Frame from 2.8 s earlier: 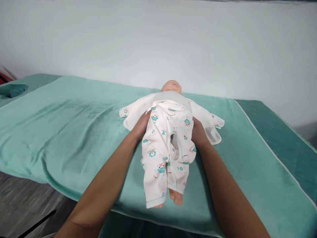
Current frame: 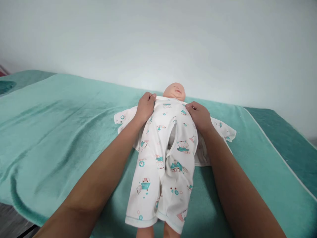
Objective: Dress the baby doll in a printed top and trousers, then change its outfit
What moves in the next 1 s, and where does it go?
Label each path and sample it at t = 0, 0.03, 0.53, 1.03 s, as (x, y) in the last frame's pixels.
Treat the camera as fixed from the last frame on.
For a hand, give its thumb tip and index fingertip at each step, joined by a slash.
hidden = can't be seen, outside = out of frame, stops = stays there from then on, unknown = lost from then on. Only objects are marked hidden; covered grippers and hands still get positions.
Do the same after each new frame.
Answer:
left hand: (155, 94)/(154, 101) (156, 95)/(155, 101) (158, 105)/(167, 101) (149, 116)/(154, 110)
right hand: (187, 105)/(187, 112) (186, 105)/(187, 112) (185, 110)/(178, 104) (191, 125)/(189, 122)

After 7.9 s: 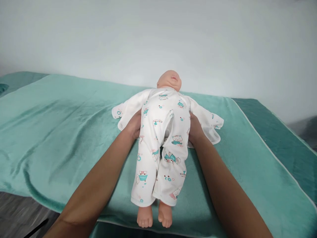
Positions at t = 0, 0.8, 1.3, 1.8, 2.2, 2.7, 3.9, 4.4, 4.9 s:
white printed baby trousers: (162, 140) (163, 140) (162, 140) (162, 139) (163, 139) (162, 137) (162, 140) (161, 141) (157, 147)
right hand: (177, 114)/(177, 112) (180, 115)/(179, 110) (183, 115)/(183, 114) (181, 116)/(177, 114) (180, 115)/(178, 114) (185, 115)/(184, 108) (173, 92)/(175, 95) (175, 103)/(171, 95) (168, 208)/(163, 191)

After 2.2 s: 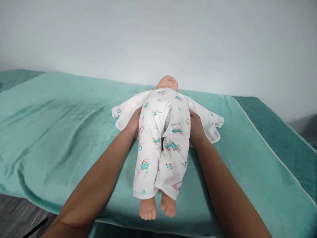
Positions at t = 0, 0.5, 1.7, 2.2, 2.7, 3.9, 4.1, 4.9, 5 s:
white printed baby trousers: (162, 137) (162, 136) (161, 138) (161, 139) (157, 144) (156, 143) (157, 149) (156, 155) (156, 155)
right hand: (181, 113)/(178, 112) (185, 112)/(184, 106) (172, 90)/(174, 93) (175, 100)/(171, 92) (169, 207)/(164, 190) (175, 187)/(173, 181) (178, 199)/(178, 203) (190, 213)/(187, 215) (191, 199)/(187, 197)

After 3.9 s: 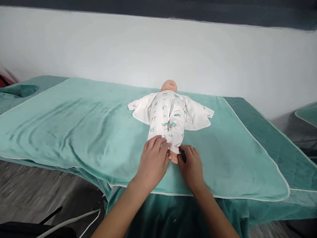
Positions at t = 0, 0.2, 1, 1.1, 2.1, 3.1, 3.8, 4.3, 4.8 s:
white printed baby trousers: (167, 122) (168, 123) (168, 126) (168, 126) (166, 128) stops
left hand: (166, 152)/(172, 146) (169, 149)/(172, 148) (171, 163)/(178, 157) (167, 155)/(174, 149) (143, 125)/(146, 125) (148, 126)/(150, 126) (152, 130)/(156, 137) (149, 127)/(150, 138) (147, 122)/(149, 127)
right hand: (180, 153)/(178, 150) (182, 154)/(182, 155) (190, 161)/(188, 162) (190, 153)/(188, 152) (170, 100)/(167, 100) (171, 104)/(166, 105) (172, 100)/(168, 94) (165, 92)/(170, 92) (175, 89)/(174, 91)

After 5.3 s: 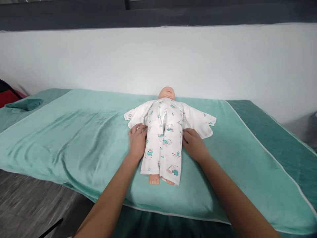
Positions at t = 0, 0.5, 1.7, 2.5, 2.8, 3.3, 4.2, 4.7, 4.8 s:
white printed baby trousers: (163, 138) (166, 137) (167, 138) (169, 135) (169, 135) (171, 135) (169, 138) stops
white printed baby top: (186, 116) (186, 116) (186, 116) (186, 116) (186, 116) (186, 116) (190, 118) (181, 110) (175, 108)
right hand: (182, 136)/(178, 136) (182, 140)/(177, 140) (179, 140)/(173, 138) (181, 142)/(174, 143) (181, 141)/(174, 142) (179, 141)/(176, 140) (203, 126)/(210, 125) (184, 113)/(186, 110) (177, 122)/(173, 120)

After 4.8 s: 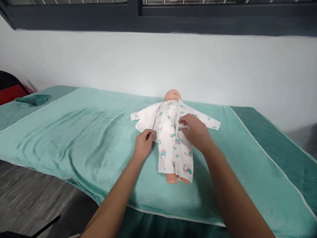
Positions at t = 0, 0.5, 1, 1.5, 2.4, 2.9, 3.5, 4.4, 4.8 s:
white printed baby top: (183, 111) (182, 116) (183, 118) stops
left hand: (153, 133)/(155, 134) (153, 133)/(155, 134) (152, 133)/(154, 134) (157, 148)/(156, 152) (150, 177)/(152, 175) (158, 178)/(162, 167) (169, 181)/(173, 174) (163, 182)/(169, 185) (155, 173)/(158, 170)
right hand: (183, 125)/(180, 123) (189, 134)/(186, 134) (176, 174)/(169, 170) (174, 171)/(171, 170) (176, 179)/(169, 172) (183, 182)/(178, 177) (190, 183)/(188, 184) (187, 184)/(186, 181) (192, 180)/(195, 175)

